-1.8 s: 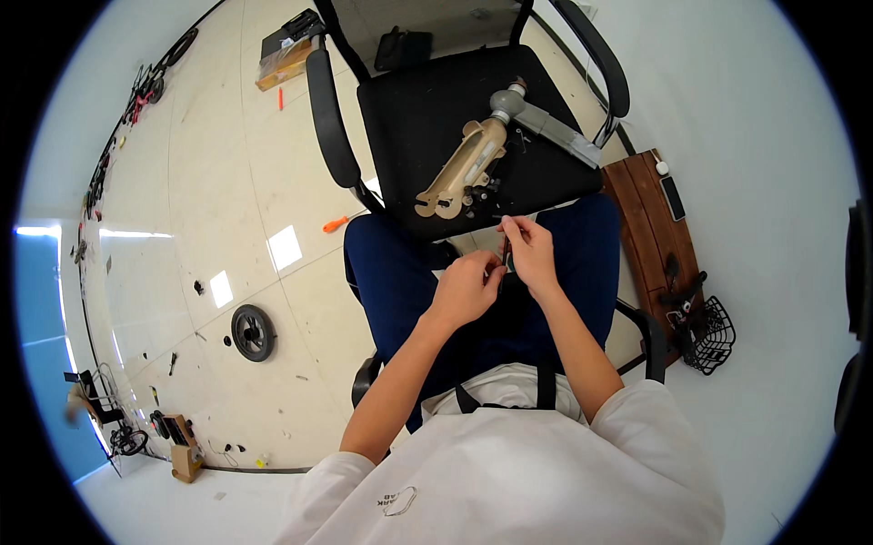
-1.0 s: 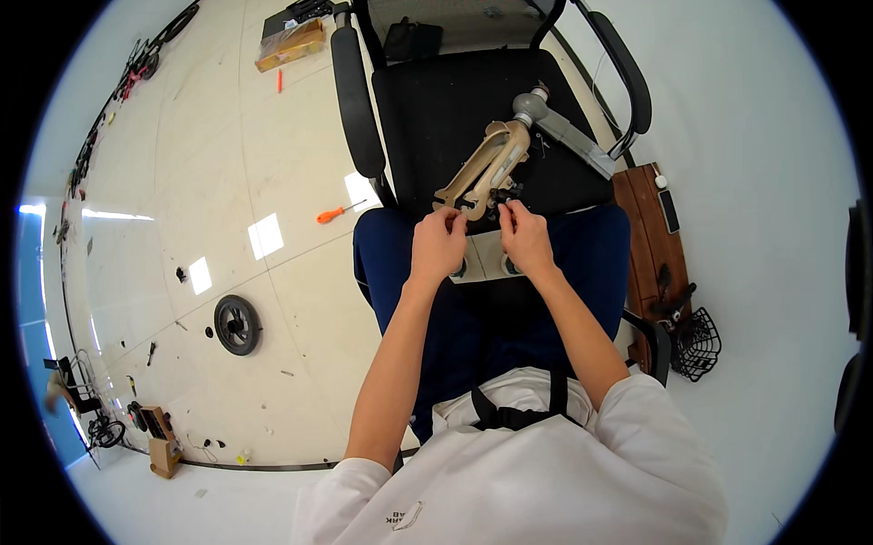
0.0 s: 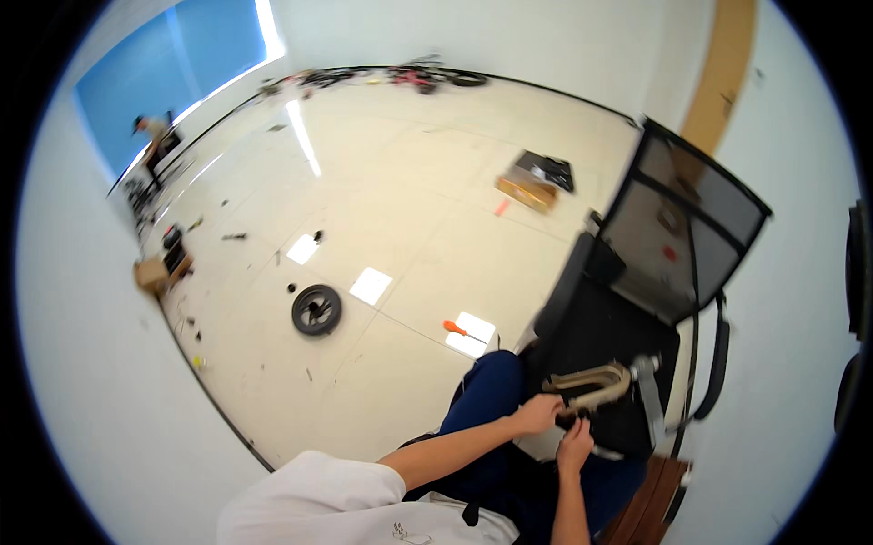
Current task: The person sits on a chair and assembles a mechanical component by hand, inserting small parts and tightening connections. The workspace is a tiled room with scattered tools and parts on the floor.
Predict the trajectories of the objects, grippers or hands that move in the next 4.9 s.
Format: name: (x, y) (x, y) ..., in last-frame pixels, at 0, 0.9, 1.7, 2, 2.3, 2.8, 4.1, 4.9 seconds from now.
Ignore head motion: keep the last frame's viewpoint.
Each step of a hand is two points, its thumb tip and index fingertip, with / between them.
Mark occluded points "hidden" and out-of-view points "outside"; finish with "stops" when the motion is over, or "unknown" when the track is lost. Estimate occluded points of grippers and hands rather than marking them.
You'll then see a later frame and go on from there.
left hand: (557, 409)/(557, 408) (558, 435)/(552, 433) (564, 414)/(550, 417) (559, 414)/(550, 425) (554, 398)/(548, 411) (556, 399)/(550, 411) (559, 402)/(556, 412) (551, 432)/(542, 384)
right hand: (578, 419)/(578, 420) (571, 422)/(561, 423) (577, 423)/(562, 423) (580, 424)/(568, 428) (578, 417)/(570, 422) (576, 408)/(577, 416) (570, 421)/(567, 420) (569, 411)/(575, 407)

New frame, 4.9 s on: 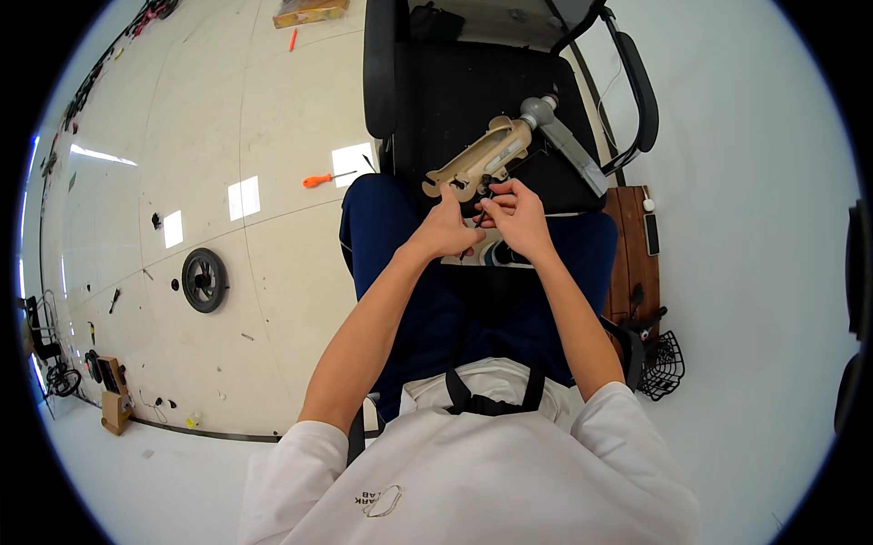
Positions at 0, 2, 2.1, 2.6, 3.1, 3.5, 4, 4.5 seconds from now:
black hex key: (476, 226) hidden hidden hidden (476, 216) (489, 206) (506, 194) (521, 183)
left hand: (479, 236)/(434, 185) (446, 193)/(436, 173) (448, 194)/(437, 176) (452, 187)/(441, 189) (461, 195)/(465, 210) (464, 196)/(468, 212) (460, 192)/(464, 209) (452, 180)/(455, 198)
right hand: (484, 201)/(489, 191) (462, 180)/(466, 170) (461, 183)/(467, 175) (461, 204)/(462, 190) (477, 214)/(471, 217) (481, 206)/(467, 213) (479, 200)/(468, 217) (545, 164)/(545, 181)

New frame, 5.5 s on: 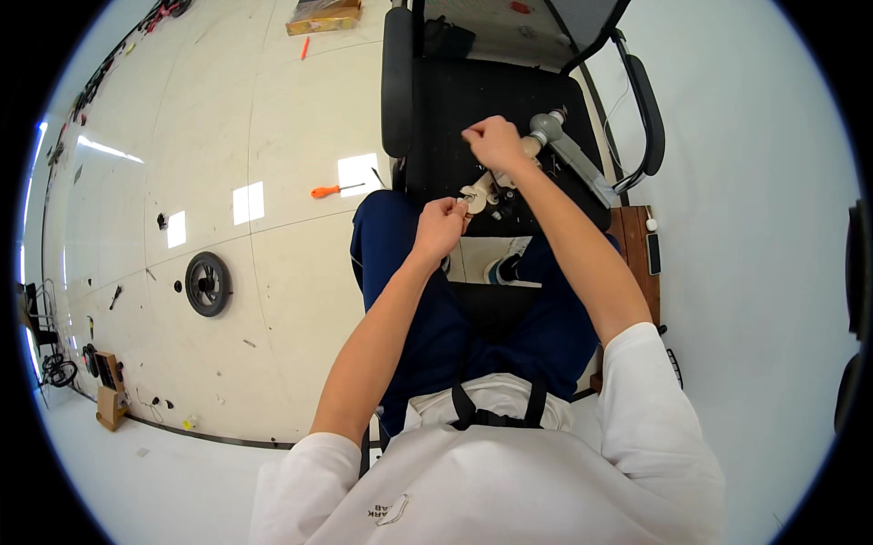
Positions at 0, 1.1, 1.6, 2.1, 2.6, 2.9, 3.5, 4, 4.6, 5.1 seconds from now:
beige bike fork with grey frame tube: (525, 149) (522, 153) (503, 167) (523, 155) (530, 164) (524, 155) (509, 165) (518, 152) (531, 149) (525, 151)
black hex key: (487, 166) (532, 195) (522, 205) (511, 216) (499, 228) (523, 216) hidden hidden (524, 192) (529, 192)
left hand: (464, 201)/(467, 221) (466, 199)/(470, 215) (467, 199)/(474, 207) (470, 194)/(475, 205) (480, 199)/(481, 212) (474, 187)/(479, 202) (471, 188)/(478, 202) (465, 210)/(470, 206) (461, 195)/(466, 213) (461, 204)/(466, 212)
right hand: (464, 136)/(467, 137) (564, 201)/(560, 198) (482, 147)/(487, 123) (450, 180)/(446, 166) (492, 259)/(495, 253) (546, 237)/(543, 223) (495, 134)/(491, 117) (449, 223)/(444, 212) (555, 195)/(553, 191) (440, 210)/(436, 201)

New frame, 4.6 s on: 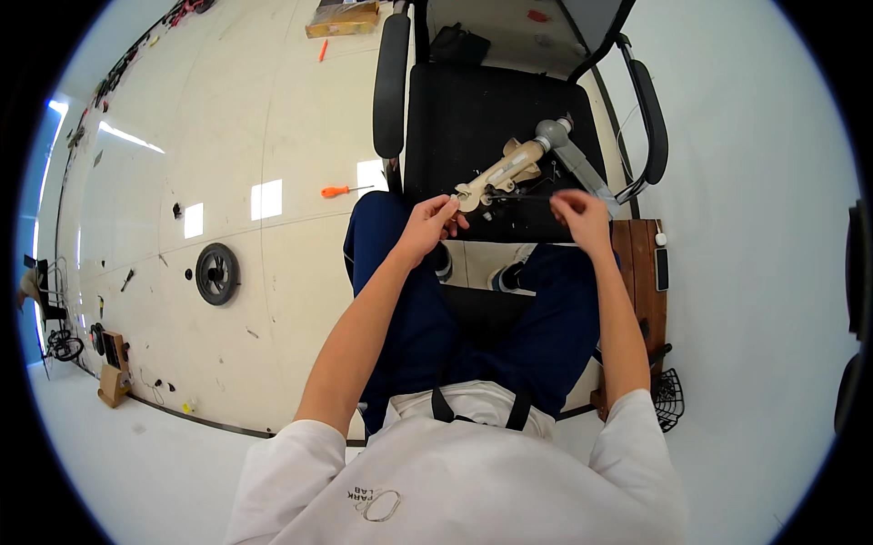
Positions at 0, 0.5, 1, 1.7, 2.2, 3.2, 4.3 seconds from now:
black hex key: (521, 198) (526, 198) (531, 198) (488, 232) (489, 167) (477, 210) (510, 180)
right hand: (552, 201)/(550, 197) (431, 211)/(427, 202) (562, 213)/(557, 205) (484, 277)/(480, 266) (508, 165)/(492, 139) (459, 259)/(453, 250) (529, 166)/(529, 162)

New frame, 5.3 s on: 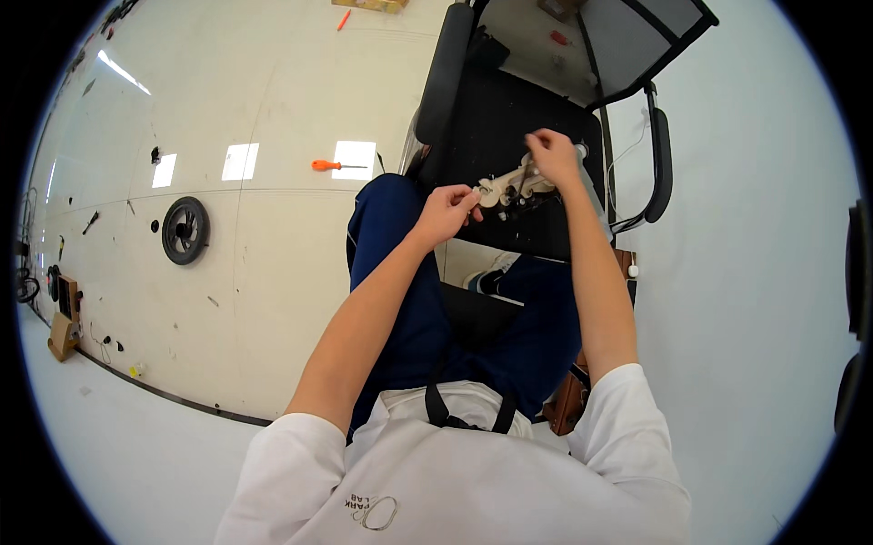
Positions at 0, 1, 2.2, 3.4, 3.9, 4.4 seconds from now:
black hex key: (524, 178) hidden hidden (519, 224) (528, 215) (535, 207)
right hand: (526, 139)/(527, 143) (434, 165)/(448, 163) (466, 231)/(468, 219) (526, 256)/(528, 249) (455, 185)/(459, 180) (562, 209)/(555, 219)

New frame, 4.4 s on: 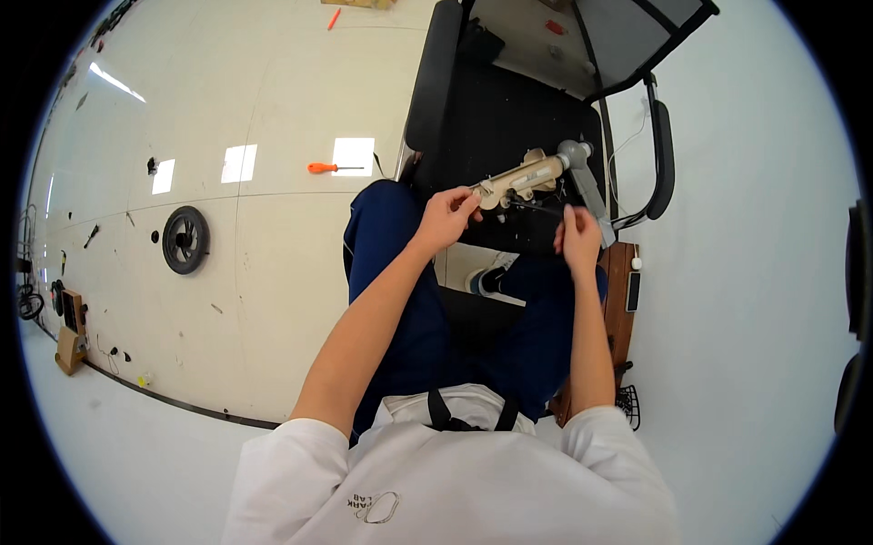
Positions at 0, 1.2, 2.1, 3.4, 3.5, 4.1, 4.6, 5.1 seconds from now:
black hex key: (537, 207) (536, 213) (500, 221) (505, 226) hidden hidden hidden (502, 227)
right hand: (565, 209)/(558, 218) (559, 220)/(562, 226) (472, 261)/(478, 251) (456, 255)/(457, 246) (476, 233)/(472, 218) (466, 227)/(468, 209) (471, 255)/(480, 240) (461, 260)/(473, 253)

